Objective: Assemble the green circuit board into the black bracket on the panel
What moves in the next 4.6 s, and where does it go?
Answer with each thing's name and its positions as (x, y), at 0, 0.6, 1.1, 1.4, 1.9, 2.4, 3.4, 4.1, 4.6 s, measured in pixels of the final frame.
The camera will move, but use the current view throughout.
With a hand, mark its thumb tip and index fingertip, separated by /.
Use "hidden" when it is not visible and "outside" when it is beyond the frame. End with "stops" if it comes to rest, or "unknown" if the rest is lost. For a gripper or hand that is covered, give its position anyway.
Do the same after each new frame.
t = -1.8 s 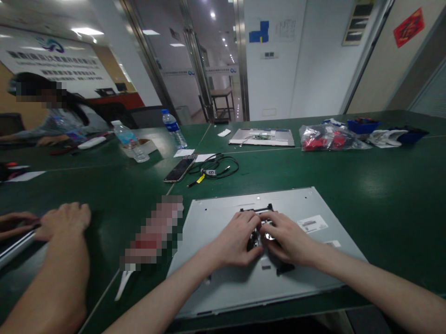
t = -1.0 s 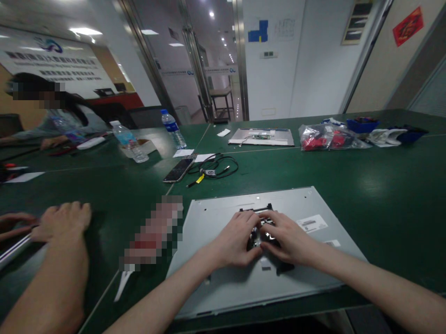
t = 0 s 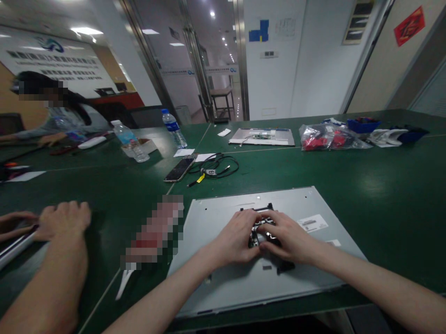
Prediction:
left hand: (262, 246)/(265, 226) (263, 250)/(265, 226) (262, 249)/(265, 226) (262, 246)/(263, 231) (262, 252)/(267, 228) (264, 249)/(266, 228) (265, 255)/(267, 229) (263, 242)/(260, 233) (260, 234)/(261, 232)

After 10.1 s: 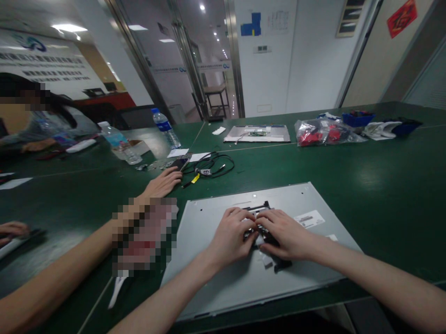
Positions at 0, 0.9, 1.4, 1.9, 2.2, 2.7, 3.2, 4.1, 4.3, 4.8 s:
left hand: (256, 233)/(260, 233) (256, 232)/(259, 233) (256, 233)/(258, 233) (255, 233)/(258, 234) (256, 239)/(257, 234) (260, 248)/(259, 234) (260, 251)/(263, 228) (265, 261)/(263, 226) (265, 259)/(262, 227) (258, 244)/(257, 237)
right hand: (263, 247)/(255, 229) (262, 247)/(255, 229) (262, 248)/(255, 231) (262, 248)/(254, 230) (264, 249)/(254, 228) (265, 252)/(255, 226) (267, 250)/(259, 236) (266, 257)/(254, 233) stops

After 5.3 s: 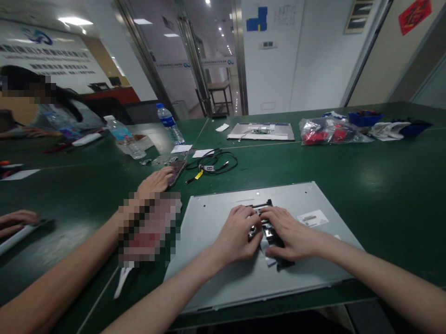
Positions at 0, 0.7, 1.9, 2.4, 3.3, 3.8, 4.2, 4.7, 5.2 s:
green circuit board: (262, 234) (262, 233) (263, 232) (262, 235) (257, 234) (257, 235) (259, 234) (256, 231) (253, 229)
left hand: (260, 234)/(262, 232) (261, 235)/(260, 228) (265, 245)/(263, 229) (266, 251)/(263, 229) (244, 239)/(244, 220) (257, 301)/(254, 256) (270, 292)/(269, 256) (273, 276)/(271, 242) (275, 279)/(269, 244)
right hand: (268, 252)/(259, 224) (269, 253)/(259, 221) (270, 240)/(262, 226) (268, 245)/(259, 229) (269, 251)/(261, 228) (270, 249)/(263, 229) (270, 248)/(262, 228) (269, 243)/(262, 223) (265, 238)/(255, 231)

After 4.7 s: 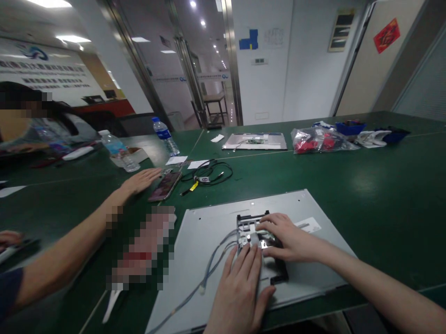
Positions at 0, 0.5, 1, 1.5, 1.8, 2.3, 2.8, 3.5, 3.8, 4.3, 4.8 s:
green circuit board: (251, 242) (247, 240) (247, 242) (248, 241) (248, 240) (247, 239) (244, 236) (243, 231) (243, 231) (248, 225) (251, 229)
left hand: (268, 288)/(265, 253) (270, 291)/(264, 255) (268, 291)/(265, 261) (267, 285)/(266, 262) (266, 287)/(265, 260) (266, 284)/(265, 259) (270, 283)/(261, 258) (269, 274)/(257, 251) (264, 273)/(258, 249) (253, 266)/(263, 242) (260, 272)/(267, 247)
right hand: (264, 254)/(256, 234) (259, 249)/(249, 242) (259, 256)/(249, 244) (263, 257)/(250, 244) (264, 256)/(250, 241) (261, 253)/(250, 241) (257, 251)/(247, 239) (256, 243)/(244, 231) (256, 241)/(246, 231) (259, 239)/(250, 227) (263, 242)/(252, 231)

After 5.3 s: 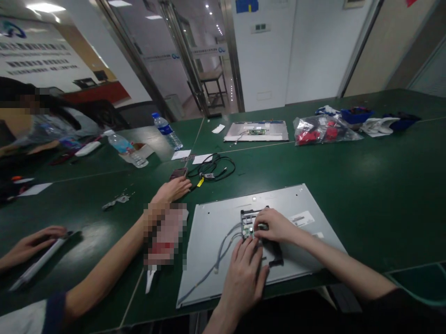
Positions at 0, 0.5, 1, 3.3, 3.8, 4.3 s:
grey metal display panel: (258, 239) (258, 239) (258, 239) (431, 187) (334, 227) (282, 242)
left hand: (265, 265)/(266, 250) (240, 269)/(243, 251) (219, 273)/(213, 248) (273, 242)/(279, 227) (266, 233)/(268, 219) (240, 239)/(235, 218)
right hand: (256, 234)/(255, 232) (254, 231)/(253, 230) (285, 231)/(282, 231) (370, 199)/(389, 205) (275, 271)/(268, 253) (315, 234)/(307, 221)

